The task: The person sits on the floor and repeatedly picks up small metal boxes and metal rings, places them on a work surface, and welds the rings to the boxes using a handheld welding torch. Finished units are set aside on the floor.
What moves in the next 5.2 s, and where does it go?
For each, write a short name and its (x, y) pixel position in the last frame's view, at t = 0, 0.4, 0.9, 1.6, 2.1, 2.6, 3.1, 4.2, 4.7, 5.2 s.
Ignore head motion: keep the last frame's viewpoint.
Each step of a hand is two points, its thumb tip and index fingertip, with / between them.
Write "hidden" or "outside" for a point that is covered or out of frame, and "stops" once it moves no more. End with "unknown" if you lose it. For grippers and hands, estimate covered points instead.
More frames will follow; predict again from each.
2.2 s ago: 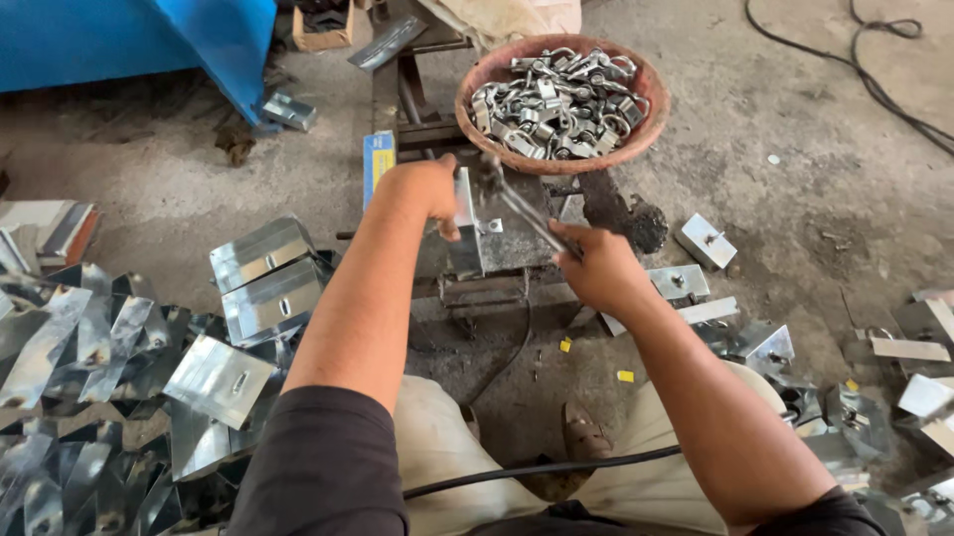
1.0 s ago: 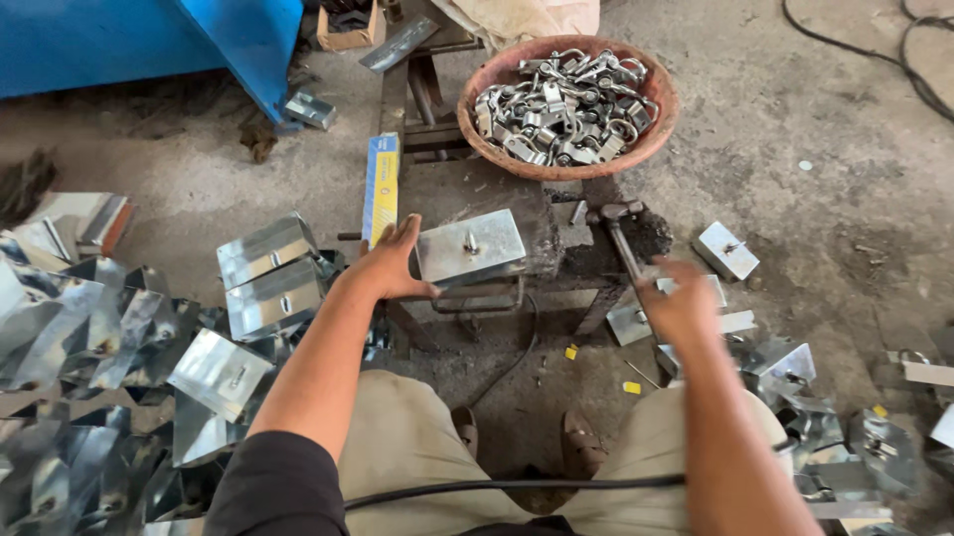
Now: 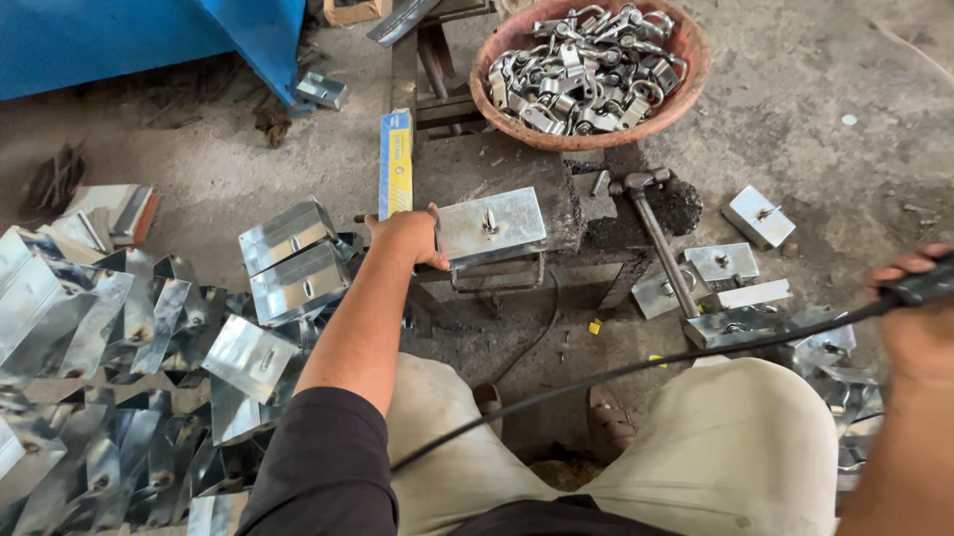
welding torch with cable: (924, 284) (646, 290) (616, 294) (622, 291) (618, 291) (622, 287) (565, 331) (441, 343) (446, 343) (464, 335)
left hand: (446, 271)/(432, 202) (435, 275)/(424, 212) (435, 267)/(422, 212) (438, 265)/(424, 201) (434, 266)/(424, 207) (443, 261)/(427, 201) (569, 369)/(549, 342) (553, 332)/(538, 330) (555, 326)/(543, 326) (585, 307)/(565, 307)
right hand: outside/(943, 252) (602, 313)/(625, 293) (586, 317)/(605, 303) (596, 311)/(607, 301) (594, 311)/(605, 301) (605, 308)/(614, 292) (548, 367)/(583, 295) (497, 376)/(467, 312) stops

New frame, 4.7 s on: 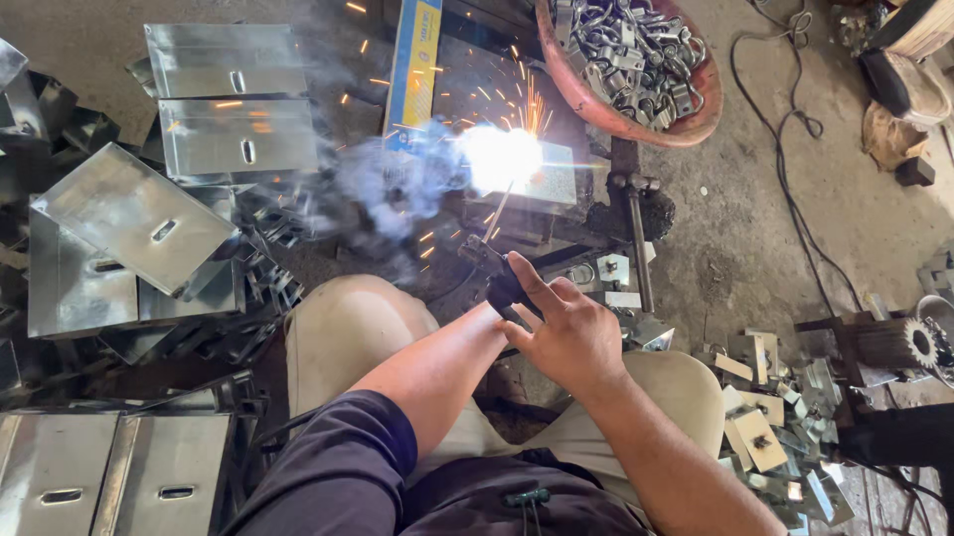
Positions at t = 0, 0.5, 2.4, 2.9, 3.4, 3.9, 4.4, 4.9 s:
welding torch with cable: (504, 280) (506, 277) (656, 416) (656, 416) (656, 416) hidden hidden hidden
metal box with ring fitted: (522, 173) (522, 173) hidden (700, 368) (601, 449) hidden hidden hidden
slotted metal box: (176, 476) (176, 476) hidden hidden hidden hidden (136, 426) (366, 351)
right hand: (502, 325)/(514, 252) (505, 325)/(518, 251) (594, 467)/(586, 477) (558, 492)/(551, 494) (646, 488)/(641, 487) (716, 258)/(719, 260) (612, 202)/(614, 205) (599, 230)/(597, 228)

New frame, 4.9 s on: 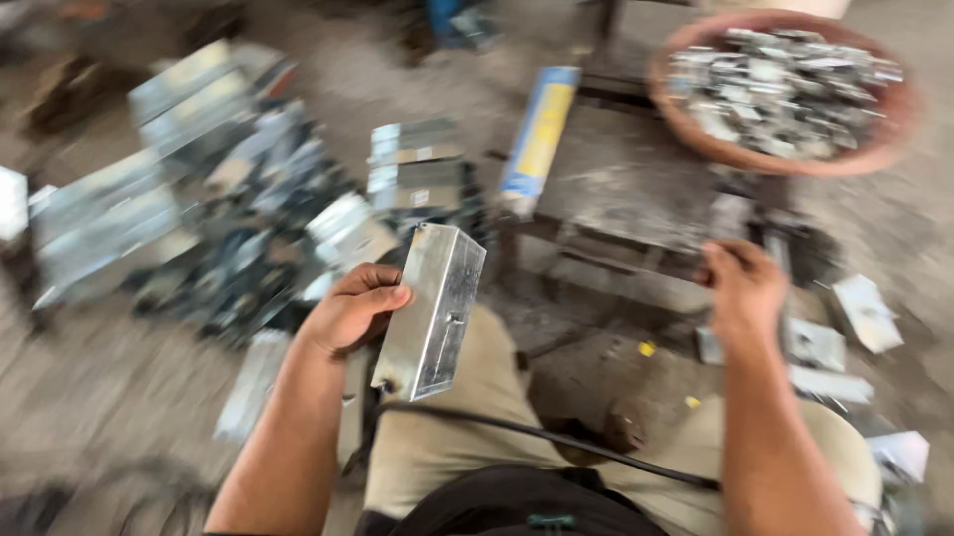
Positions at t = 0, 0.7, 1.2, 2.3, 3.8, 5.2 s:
ball-peen hammer: (778, 250) (778, 250) (778, 250) (778, 250) (825, 217) (757, 248)
slotted metal box: (431, 313) (592, 250) hidden (613, 213) (618, 244) (590, 174)
metal ring with tab: hidden hidden (719, 114) (683, 282) (608, 229) (589, 164)
left hand: (407, 292)/(417, 301) (644, 217)/(622, 215) (731, 132)/(709, 97) (667, 278)/(654, 265) (607, 204)/(601, 187) (636, 177)/(641, 169)
right hand: (710, 247)/(709, 246) (705, 275)/(703, 276) (699, 273)/(695, 272) (742, 268)/(721, 268) (806, 269)/(809, 276) (853, 458)/(870, 458)

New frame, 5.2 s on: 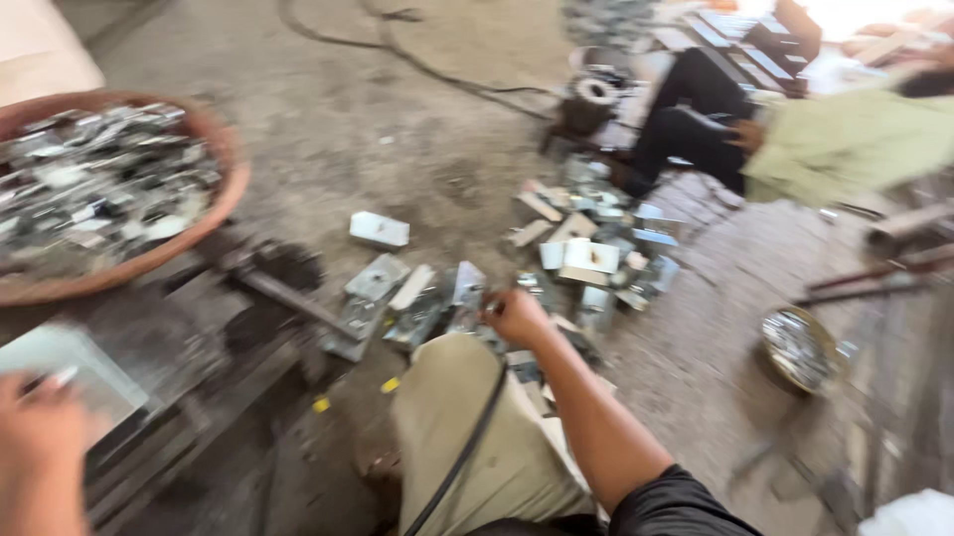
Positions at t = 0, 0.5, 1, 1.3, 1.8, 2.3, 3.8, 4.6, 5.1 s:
welding torch with cable: hidden (504, 361) (498, 225) (370, 287) (303, 339) (291, 352) (285, 356) (300, 341) (308, 333)
slotted metal box: (72, 384) (87, 388) (102, 391) (103, 377) (100, 372) (109, 371) (102, 367) stops
metal ring with tab: (52, 383) (65, 379) (78, 376) (86, 374) (86, 368) (97, 365) (90, 363) (95, 361) (88, 365)
right hand: (480, 318)/(485, 306) (493, 342)/(487, 345) (532, 199)/(493, 202) (380, 257)/(363, 265) (281, 360)/(290, 319) (270, 380)/(278, 328) (268, 385)/(275, 339) (274, 361)/(289, 316) (284, 348)/(296, 311)

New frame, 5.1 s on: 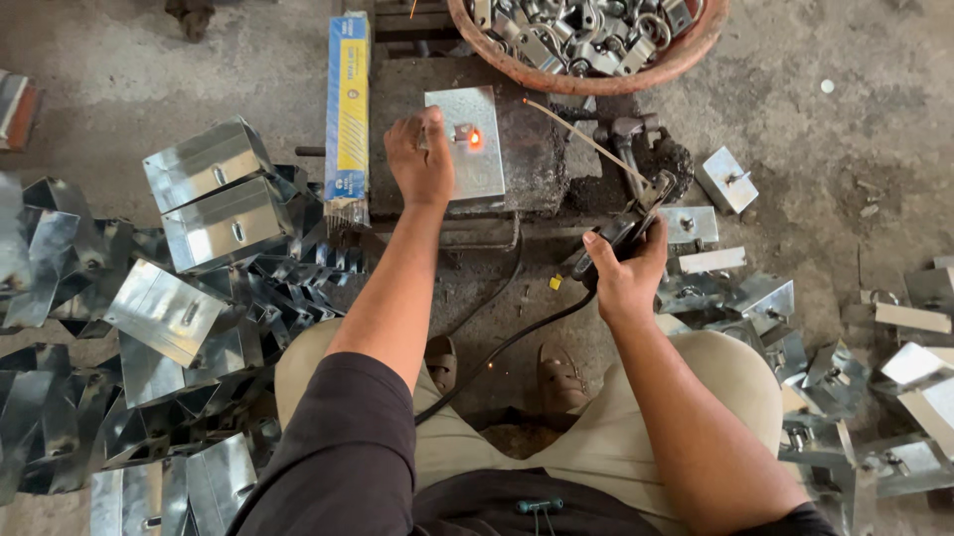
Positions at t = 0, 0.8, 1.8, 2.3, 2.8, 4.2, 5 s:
welding torch with cable: (619, 238) (659, 303) (673, 313) (659, 293) (656, 293) (638, 294) (398, 386)
slotted metal box: (465, 143) (435, 147) (481, 186) (486, 179) (488, 171) (488, 166) (491, 189)
metal ring with tab: (462, 134) (410, 137) (481, 182) (495, 175) hidden hidden (488, 188)
left hand: (439, 114)/(436, 116) (452, 174)/(402, 168) (424, 229)/(415, 141) (424, 231)/(418, 139) (426, 228)/(420, 136) (428, 218)/(417, 130) (566, 354)/(563, 324)
right hand: (591, 234)/(625, 210) (635, 241)/(673, 223) (613, 260)/(642, 234) (591, 268)/(621, 238) (591, 267)/(618, 236) (588, 266)/(612, 237) (498, 340)/(510, 297)

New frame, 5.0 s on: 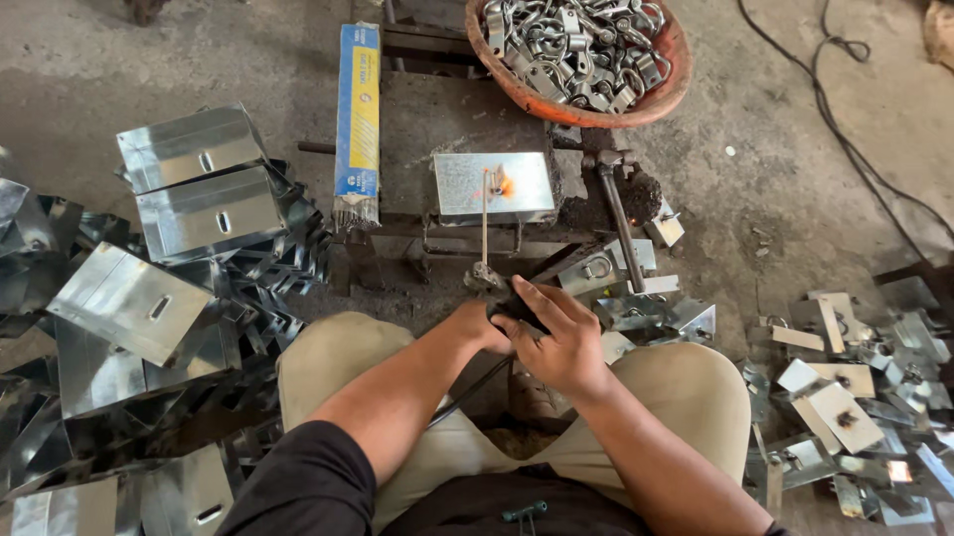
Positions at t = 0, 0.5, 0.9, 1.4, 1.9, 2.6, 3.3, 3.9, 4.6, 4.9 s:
welding torch with cable: (507, 299) (507, 289) (513, 286) (514, 286) (514, 286) (781, 316) (685, 446) (656, 383) (656, 383) hidden
slotted metal box: (493, 186) (493, 186) (493, 186) (493, 186) (493, 186) (493, 186) (465, 179) (733, 295) (727, 441) hidden
metal ring with tab: (496, 180) (496, 180) (496, 180) (496, 180) (496, 180) (496, 180) (481, 173) (768, 309) (729, 445) hidden
left hand: (528, 352)/(523, 327) (537, 345)/(531, 324) (539, 344)/(531, 324) (538, 345)/(529, 328) (539, 348)/(528, 332) (502, 475)/(506, 453) (446, 224)/(431, 170) (771, 336)/(849, 274) (435, 287)/(425, 235) (297, 331)/(275, 295)
right hand: (499, 318)/(517, 276) (484, 310)/(491, 268) (487, 308)/(494, 267) (487, 309)/(496, 264) (490, 305)/(502, 263) (847, 296)/(785, 293) (694, 437)/(684, 451) (652, 457)/(648, 473) (710, 447)/(699, 457) (771, 319)/(770, 324)

